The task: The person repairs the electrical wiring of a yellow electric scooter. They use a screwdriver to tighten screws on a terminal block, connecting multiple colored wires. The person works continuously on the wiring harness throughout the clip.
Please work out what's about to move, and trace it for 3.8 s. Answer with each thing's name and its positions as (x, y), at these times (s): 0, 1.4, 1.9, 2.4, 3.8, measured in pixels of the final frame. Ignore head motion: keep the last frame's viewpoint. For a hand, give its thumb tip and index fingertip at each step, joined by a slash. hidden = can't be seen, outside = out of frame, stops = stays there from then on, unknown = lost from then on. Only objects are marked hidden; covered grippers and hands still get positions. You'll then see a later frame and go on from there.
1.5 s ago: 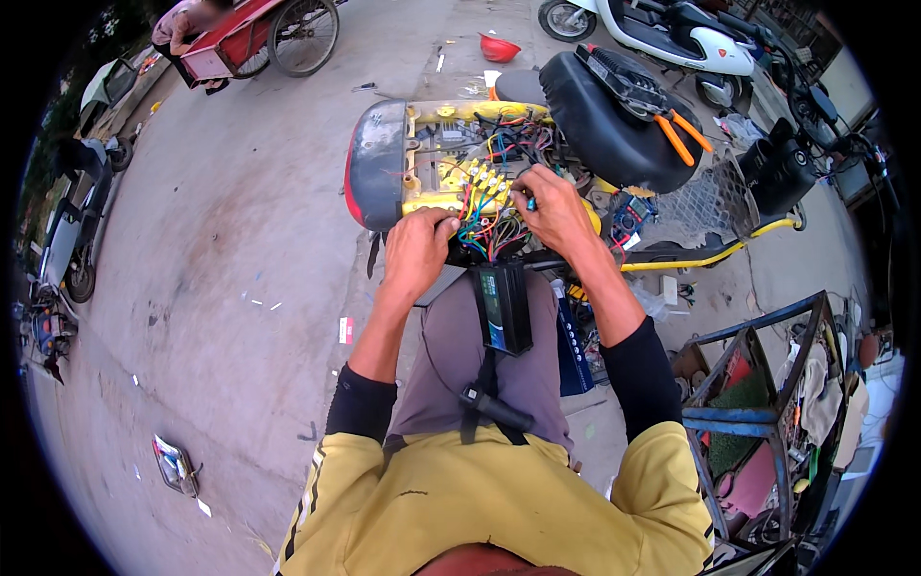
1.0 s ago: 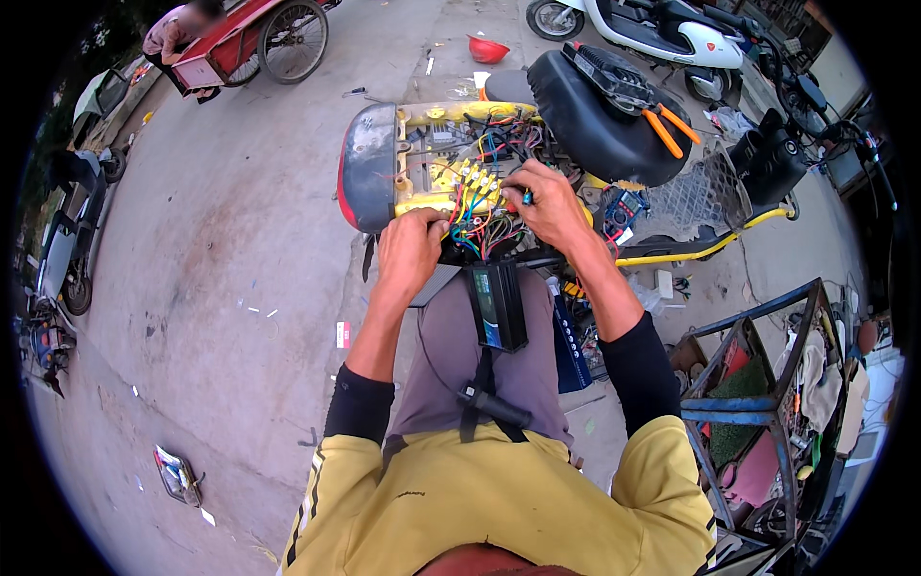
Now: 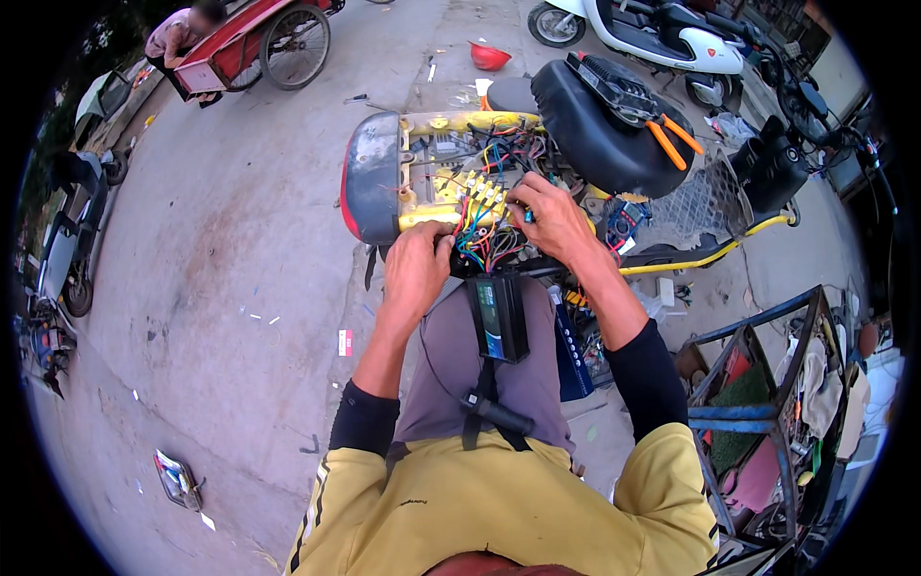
blue-handled screwdriver: (527, 216) (530, 220) (529, 216) (522, 217) (533, 188)
bundle of colored wires: (481, 240) (481, 243) (482, 241) (484, 243) (501, 249)
left hand: (448, 239)/(444, 233) (448, 238)/(445, 232) (450, 243)/(446, 236) (470, 255)/(449, 229) (495, 221)/(481, 181)
right hand: (512, 207)/(515, 200) (516, 211)/(521, 201) (512, 207)/(517, 200) (508, 205)/(514, 199) (542, 171)/(537, 167)

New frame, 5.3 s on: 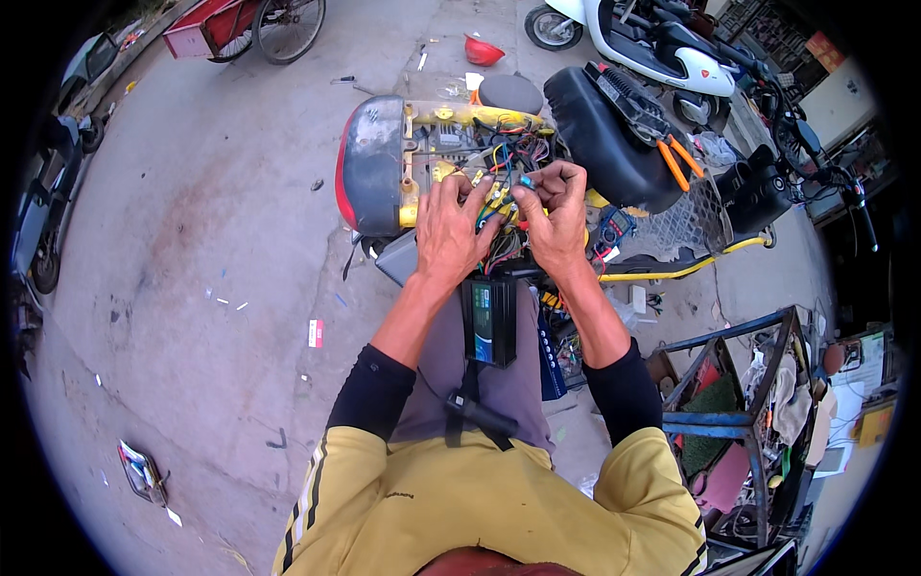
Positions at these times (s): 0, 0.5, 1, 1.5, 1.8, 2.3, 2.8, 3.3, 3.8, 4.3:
blue-handled screwdriver: (521, 187) (535, 198) (533, 195) (531, 192) (527, 203) (519, 208) stops
right hand: (516, 189)/(529, 187) (522, 197)/(524, 182) (508, 212)/(497, 195) (555, 201)/(544, 187) (519, 202)/(519, 194) (502, 203)/(511, 196) stops

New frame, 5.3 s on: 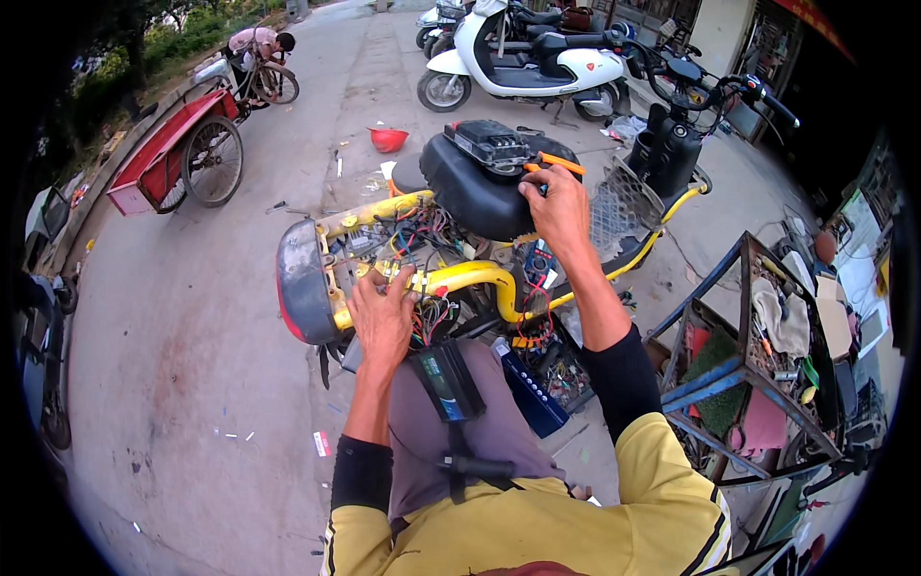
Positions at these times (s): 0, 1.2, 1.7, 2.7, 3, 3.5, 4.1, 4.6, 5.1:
left hand: (409, 299)/(406, 270) (411, 297)/(397, 287) (410, 298)/(402, 292) (408, 297)/(400, 293) (406, 300)/(400, 296) (404, 298)/(398, 292) (405, 326)/(398, 316) (414, 328)/(409, 328) (418, 309)/(412, 305)
right hand: (523, 184)/(527, 179) (417, 254)/(423, 251) (413, 259)/(420, 258) (418, 253)/(419, 259) (417, 255)/(419, 255) (415, 251)/(419, 255) (413, 254)/(413, 261) (411, 259)/(413, 260) (412, 264)/(414, 264)

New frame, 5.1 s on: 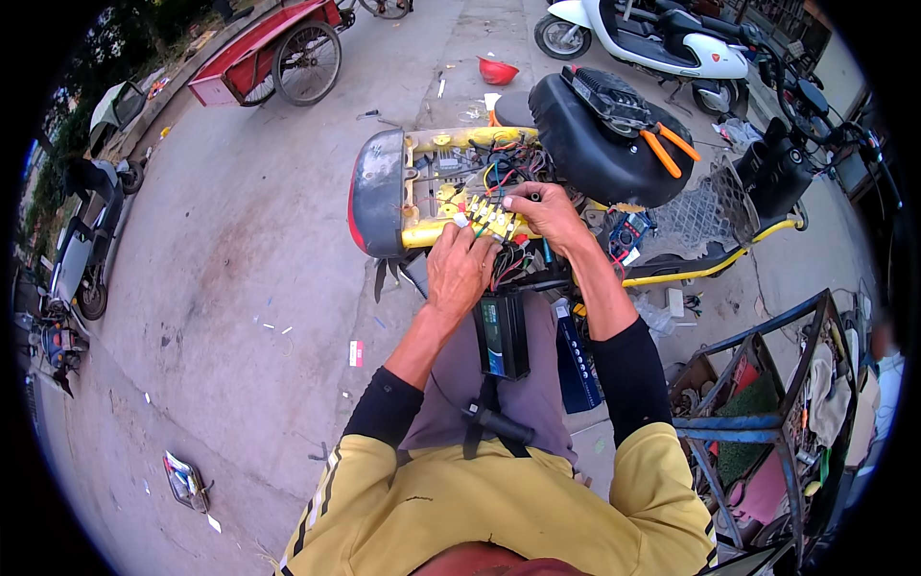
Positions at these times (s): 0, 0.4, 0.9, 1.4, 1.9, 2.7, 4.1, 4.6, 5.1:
left hand: (495, 247)/(489, 242) (495, 242)/(488, 240) (499, 243)/(491, 241) (489, 264)/(483, 258) (462, 310)/(471, 287) (460, 273)/(459, 261) (492, 278)/(497, 267) (493, 272)/(494, 260) (495, 244)/(491, 241)

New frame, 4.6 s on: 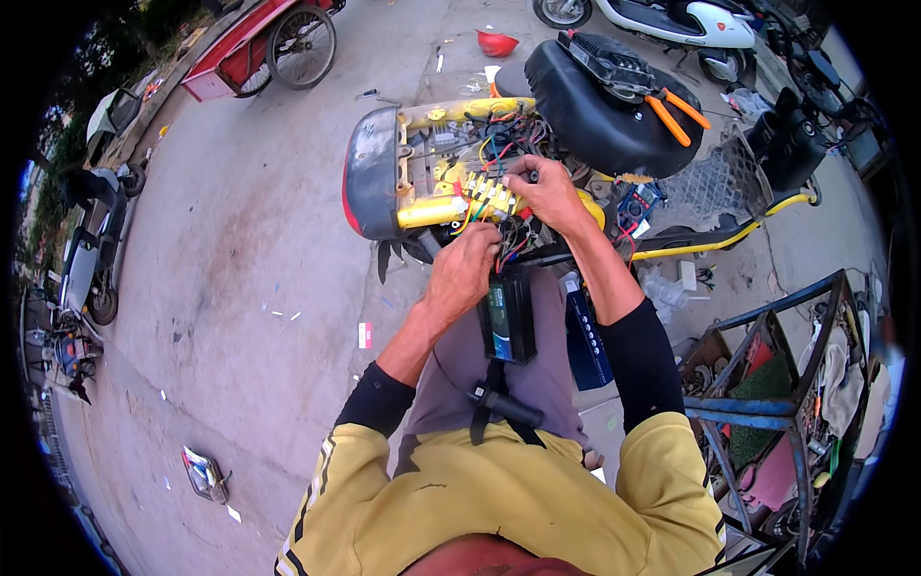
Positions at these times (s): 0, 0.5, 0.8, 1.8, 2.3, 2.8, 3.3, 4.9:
blue-handled screwdriver: hidden hidden hidden hidden hidden (648, 129) (652, 160) (534, 205)
left hand: (495, 249)/(495, 237) (496, 220)/(492, 217) (492, 210)/(484, 210) (488, 204)/(480, 209) (480, 206)/(471, 209) (492, 206)/(483, 209) (501, 206)/(492, 209) (509, 211)/(497, 209)
right hand: (505, 179)/(509, 177) (505, 179)/(510, 176) (503, 180)/(508, 179) (502, 177)/(508, 176) (512, 175)/(512, 167) (645, 120)/(648, 115) (620, 137)/(623, 131) (516, 198)/(519, 191)

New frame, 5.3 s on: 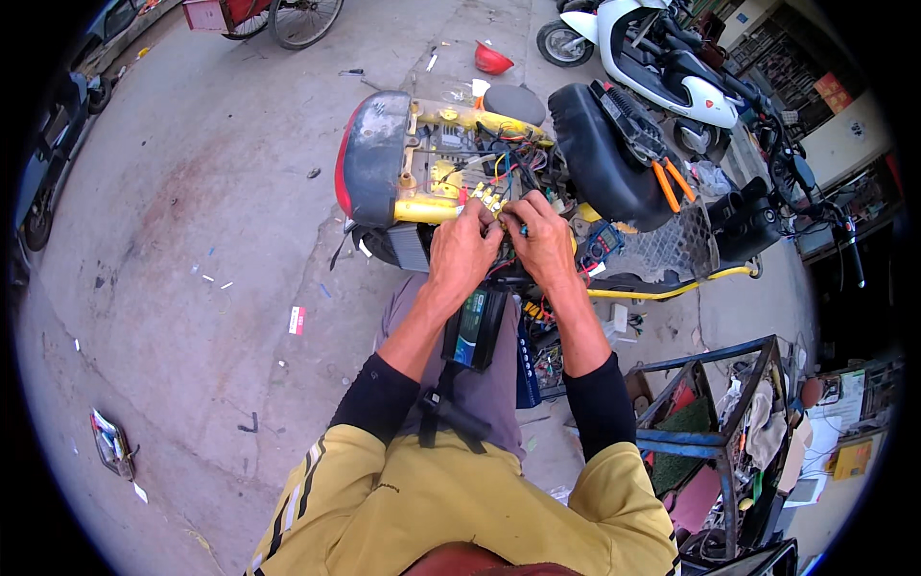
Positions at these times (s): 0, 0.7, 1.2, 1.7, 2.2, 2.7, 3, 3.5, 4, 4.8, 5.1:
blue-handled screwdriver: (522, 229) (522, 229) (525, 229) (519, 227) (522, 228) (522, 229) (523, 229) (521, 228) (559, 200) (525, 198) (523, 198)
left hand: (495, 227)/(483, 222) (495, 226)/(482, 223) (494, 227)/(482, 222) (496, 226)/(483, 221) (495, 228)/(483, 222) (498, 237)/(483, 229) (496, 241)/(482, 230) (499, 246)/(482, 237) (490, 248)/(480, 245) (491, 208)/(490, 200) (489, 206)/(485, 198)
right hand: (506, 217)/(512, 211) (511, 220)/(513, 211) (517, 222)/(514, 210) (509, 218)/(512, 211) (508, 219)/(514, 211) (505, 219)/(513, 211) (504, 218)/(513, 212) (504, 217)/(512, 213) (545, 189)/(533, 192) (510, 191)/(508, 186) (506, 190)/(505, 186)

